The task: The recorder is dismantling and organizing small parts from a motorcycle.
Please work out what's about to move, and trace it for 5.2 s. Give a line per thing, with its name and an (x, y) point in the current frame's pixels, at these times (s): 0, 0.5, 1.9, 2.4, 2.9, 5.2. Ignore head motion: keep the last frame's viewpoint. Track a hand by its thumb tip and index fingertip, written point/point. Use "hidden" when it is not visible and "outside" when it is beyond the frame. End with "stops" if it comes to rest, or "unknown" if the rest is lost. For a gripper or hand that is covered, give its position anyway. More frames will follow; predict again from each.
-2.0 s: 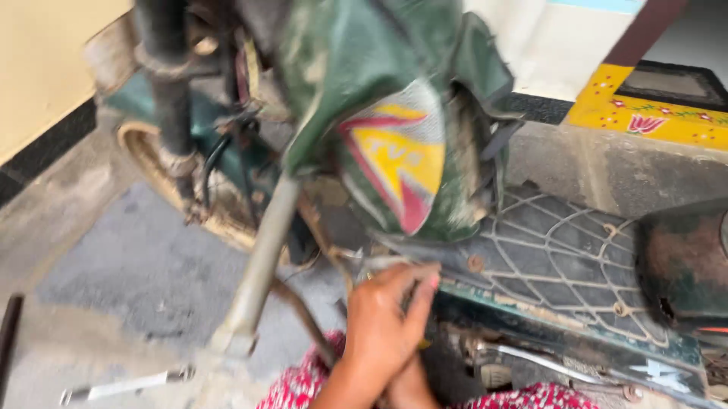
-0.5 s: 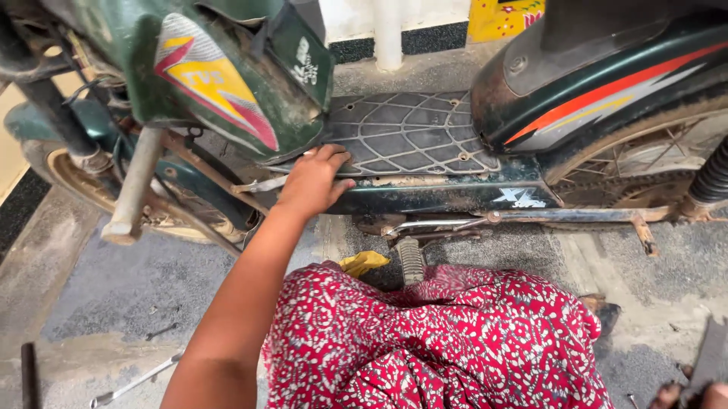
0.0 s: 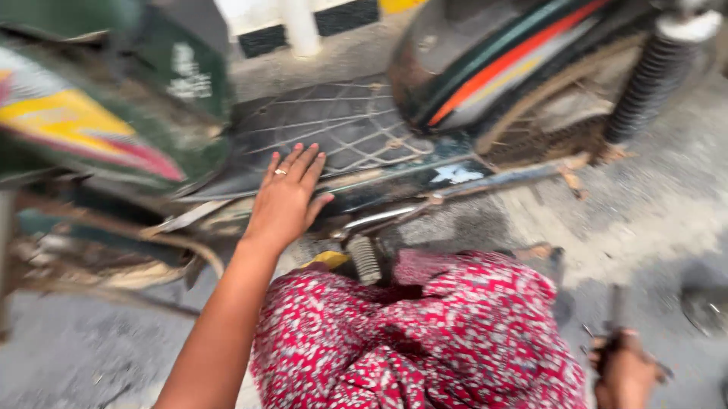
flat metal spanner: (617, 311) (542, 374) hidden hidden hidden hidden
left hand: (327, 197)/(318, 155) (375, 152)/(380, 132) (399, 163)/(405, 137) (405, 157)/(408, 139) (396, 161)/(401, 140) unknown
right hand: (624, 330)/(601, 333) (540, 389)/(536, 387) (550, 276)/(553, 275) (438, 121)/(438, 108) (415, 123)/(409, 116) unknown

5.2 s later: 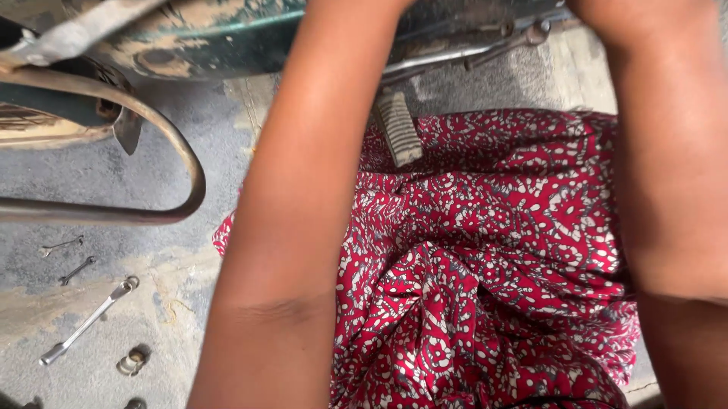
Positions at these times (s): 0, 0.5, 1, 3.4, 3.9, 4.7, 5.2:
plastic parts jar with yellow packet: outside outside outside outside (716, 194) (636, 193) (576, 194)

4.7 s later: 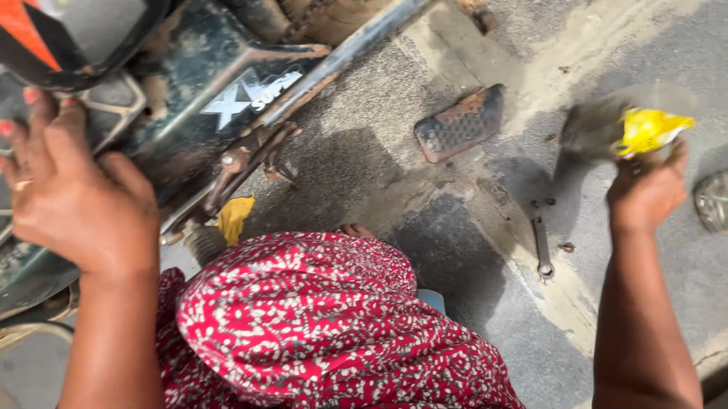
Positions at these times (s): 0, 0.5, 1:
plastic parts jar with yellow packet: (623, 125) (517, 179) (497, 169)
yellow plastic packet: (652, 131) (528, 172) (544, 173)
left hand: (98, 181)/(77, 127) (86, 197)/(55, 139) (70, 178)/(31, 120)
right hand: (622, 167)/(637, 153) (494, 204)/(527, 186) (558, 189)/(561, 187)

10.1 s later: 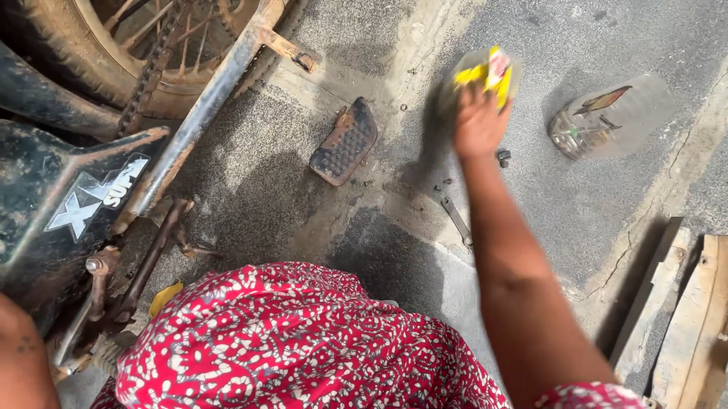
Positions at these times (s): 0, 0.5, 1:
plastic parts jar with yellow packet: (478, 86) (509, 70) (509, 70)
yellow plastic packet: (486, 75) (522, 61) (522, 61)
clear plastic parts jar with torn label: (609, 118) (601, 141) (410, 198)
right hand: (468, 108)/(467, 84) (607, 168)/(606, 166) (450, 232)/(434, 225)

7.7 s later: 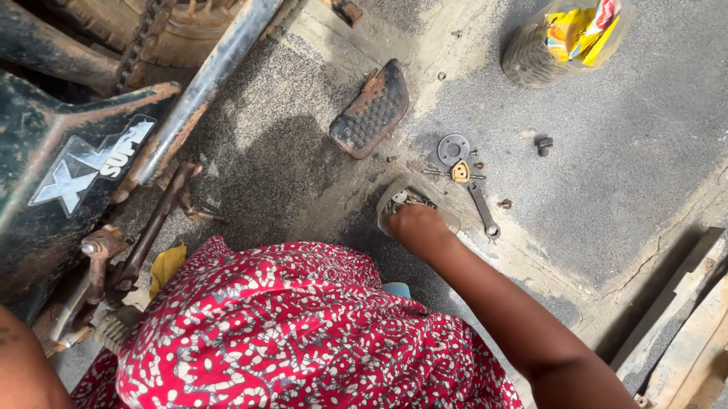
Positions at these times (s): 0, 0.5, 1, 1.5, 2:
right hand: (404, 228)/(401, 226) (399, 216)/(408, 217) (412, 212)/(411, 211) (128, 215)/(119, 181) outside

